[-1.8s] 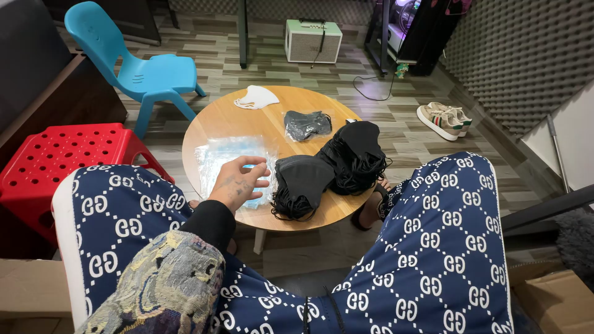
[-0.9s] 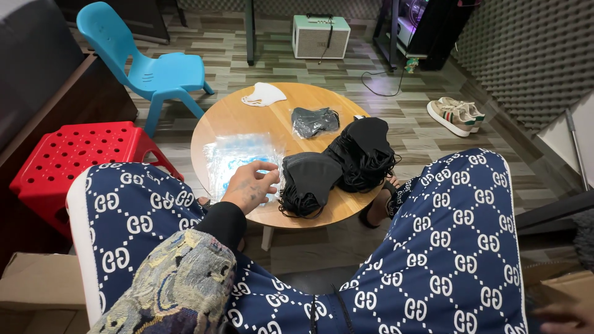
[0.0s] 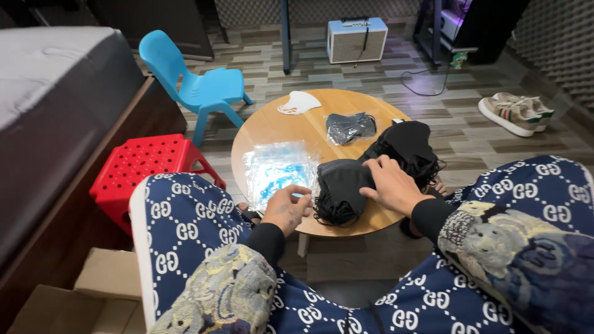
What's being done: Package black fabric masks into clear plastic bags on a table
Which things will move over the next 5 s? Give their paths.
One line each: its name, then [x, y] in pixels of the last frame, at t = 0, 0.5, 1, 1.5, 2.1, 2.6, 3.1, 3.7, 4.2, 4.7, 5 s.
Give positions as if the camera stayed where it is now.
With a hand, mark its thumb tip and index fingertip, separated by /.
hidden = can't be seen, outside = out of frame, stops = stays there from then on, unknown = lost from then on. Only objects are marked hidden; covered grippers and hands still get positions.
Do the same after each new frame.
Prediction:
black fabric mask bunch: [344, 180] [346, 178] [368, 179] [333, 196] [322, 200] [322, 201] [318, 188] [336, 200] [341, 200] stops
black fabric mask: hidden hidden hidden [344, 170] [344, 170] [346, 176] [374, 174] [339, 196] hidden hidden hidden
left hand: [310, 199]/[310, 196] [313, 207]/[314, 204] [335, 178]/[326, 183] [323, 182]/[315, 190] [319, 196]/[309, 195] [318, 196]/[306, 194] [309, 173]/[306, 183] [332, 187]/[332, 196] [333, 169]/[327, 185] [319, 170]/[325, 169] [334, 169]/[338, 178]
right hand: [362, 191]/[366, 167] [368, 188]/[371, 168] [393, 168]/[391, 166] [369, 191]/[369, 186] [356, 189]/[358, 163] [364, 174]/[367, 165] [396, 159]/[393, 154] [351, 184]/[354, 180] [346, 176]/[344, 174] [353, 174]/[343, 181] [351, 169]/[346, 177]

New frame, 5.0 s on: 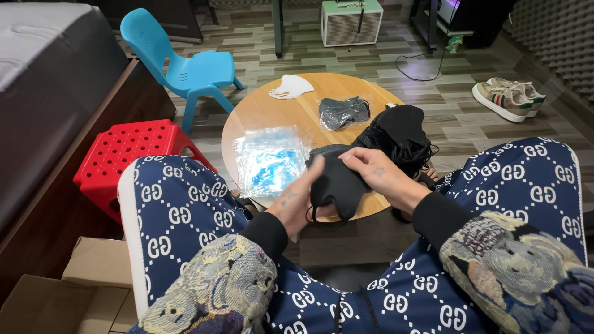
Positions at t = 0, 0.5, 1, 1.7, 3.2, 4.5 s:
black fabric mask bunch: [336, 184] [306, 181] [305, 181] [303, 183] [330, 185] [337, 184]
black fabric mask: hidden [340, 162] [340, 162] [342, 167] [332, 182] hidden
left hand: [326, 156]/[331, 165] [295, 174]/[292, 181] [297, 170]/[291, 177] [298, 173]/[289, 181] [324, 152]/[327, 173] [305, 151]/[319, 152]
right hand: [344, 156]/[339, 164] [345, 181]/[342, 169] [350, 184]/[351, 171] [363, 173]/[372, 162] [348, 170]/[351, 167] [349, 164]/[345, 176]

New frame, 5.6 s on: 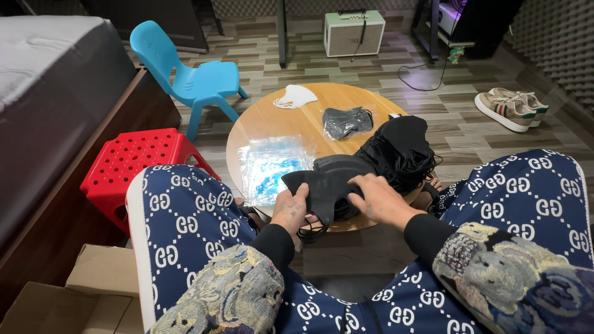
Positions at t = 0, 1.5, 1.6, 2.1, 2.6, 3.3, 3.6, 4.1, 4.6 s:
black fabric mask bunch: [317, 192] [316, 182] [329, 195] [336, 190] [341, 192] [341, 192] [334, 195] [310, 187] [310, 191]
black fabric mask: [345, 170] [346, 193] [333, 191] [336, 190] hidden hidden hidden hidden hidden
left hand: [304, 183]/[300, 191] [319, 174]/[315, 185] [321, 173]/[318, 186] [316, 154]/[327, 177] [331, 165]/[331, 176] [325, 156]/[339, 162] [328, 183]/[326, 196] [296, 179]/[294, 189] [301, 181]/[298, 192]
right hand: [352, 196]/[350, 183] [362, 174]/[355, 181] [351, 176]/[346, 178] [354, 179]/[358, 177] [357, 171]/[351, 179] [353, 166]/[348, 181] [350, 171]/[345, 181] [361, 189]/[356, 185] [357, 188]/[364, 162]

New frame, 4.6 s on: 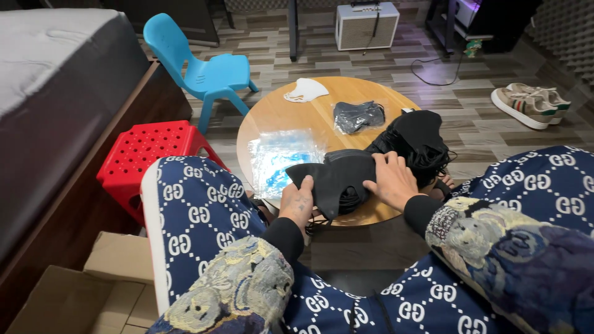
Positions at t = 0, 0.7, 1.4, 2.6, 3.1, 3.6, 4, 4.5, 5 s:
black fabric mask bunch: [319, 185] [319, 181] [345, 187] [348, 190] [313, 172] [305, 174] [308, 175] [310, 178] [319, 165]
black fabric mask: [353, 167] [381, 160] [347, 184] hidden hidden hidden hidden hidden hidden
black fabric mask: hidden hidden hidden hidden [354, 168] [354, 168] [354, 168] [354, 168] [364, 160]
left hand: [311, 174]/[307, 185] [312, 168]/[309, 179] [337, 156]/[344, 178] [345, 174]/[344, 188] [304, 160]/[303, 173] [298, 161]/[295, 174] [297, 163]/[295, 176] [302, 167]/[301, 180] [314, 154]/[313, 168]
right hand: [367, 183]/[375, 157] [407, 143]/[402, 138] [365, 177]/[369, 176] [360, 167]/[356, 170] unknown

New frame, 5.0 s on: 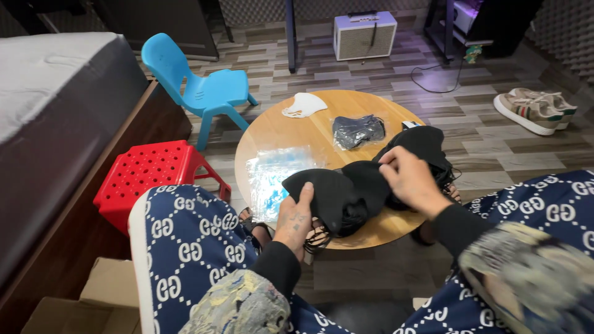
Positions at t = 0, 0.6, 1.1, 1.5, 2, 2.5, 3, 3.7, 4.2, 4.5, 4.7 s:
black fabric mask bunch: [320, 192] [343, 205] [350, 202] [355, 202] [354, 207] [331, 196] stops
black fabric mask: [368, 183] [347, 199] [350, 202] hidden hidden hidden hidden hidden hidden hidden hidden
left hand: [314, 182]/[314, 194] [330, 165]/[337, 185] [334, 175]/[350, 193] [319, 169]/[333, 168] [344, 189]/[354, 196] [315, 185]/[323, 188] [317, 183]/[327, 189] stops
right hand: [383, 168]/[384, 162] [365, 186]/[369, 183] [364, 179]/[365, 174] [371, 175]/[368, 188] [368, 176]/[362, 189] [423, 121]/[428, 119] [415, 134]/[411, 123] [409, 132]/[407, 123] stops

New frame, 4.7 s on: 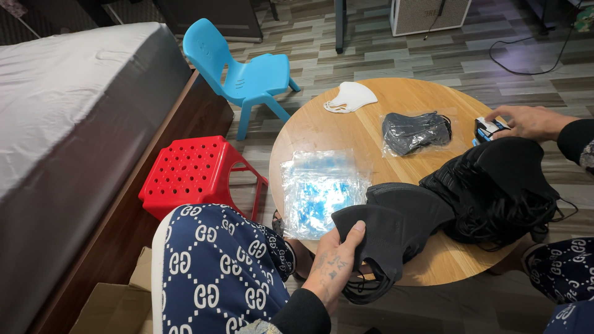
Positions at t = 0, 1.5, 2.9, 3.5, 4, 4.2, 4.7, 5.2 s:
black fabric mask bunch: [374, 238] [374, 237] [359, 227] [358, 228] [373, 242] [374, 246] [399, 267] [411, 269]
black fabric mask: [418, 207] [418, 207] [418, 207] [441, 233] [438, 305] [396, 266] [400, 262] hidden
left hand: [361, 221]/[374, 226] [360, 220]/[373, 225] [350, 215]/[355, 220] [347, 216]/[349, 221] [367, 232]/[365, 230] [381, 238]/[381, 233] [380, 233]/[387, 233] [379, 235]/[389, 214]
right hand: [490, 138]/[487, 123] [485, 137]/[481, 121] [417, 225]/[425, 194] [464, 224]/[459, 215] [450, 281]/[436, 286] [420, 256]/[413, 254] [417, 249]/[429, 223] [428, 233]/[418, 236]

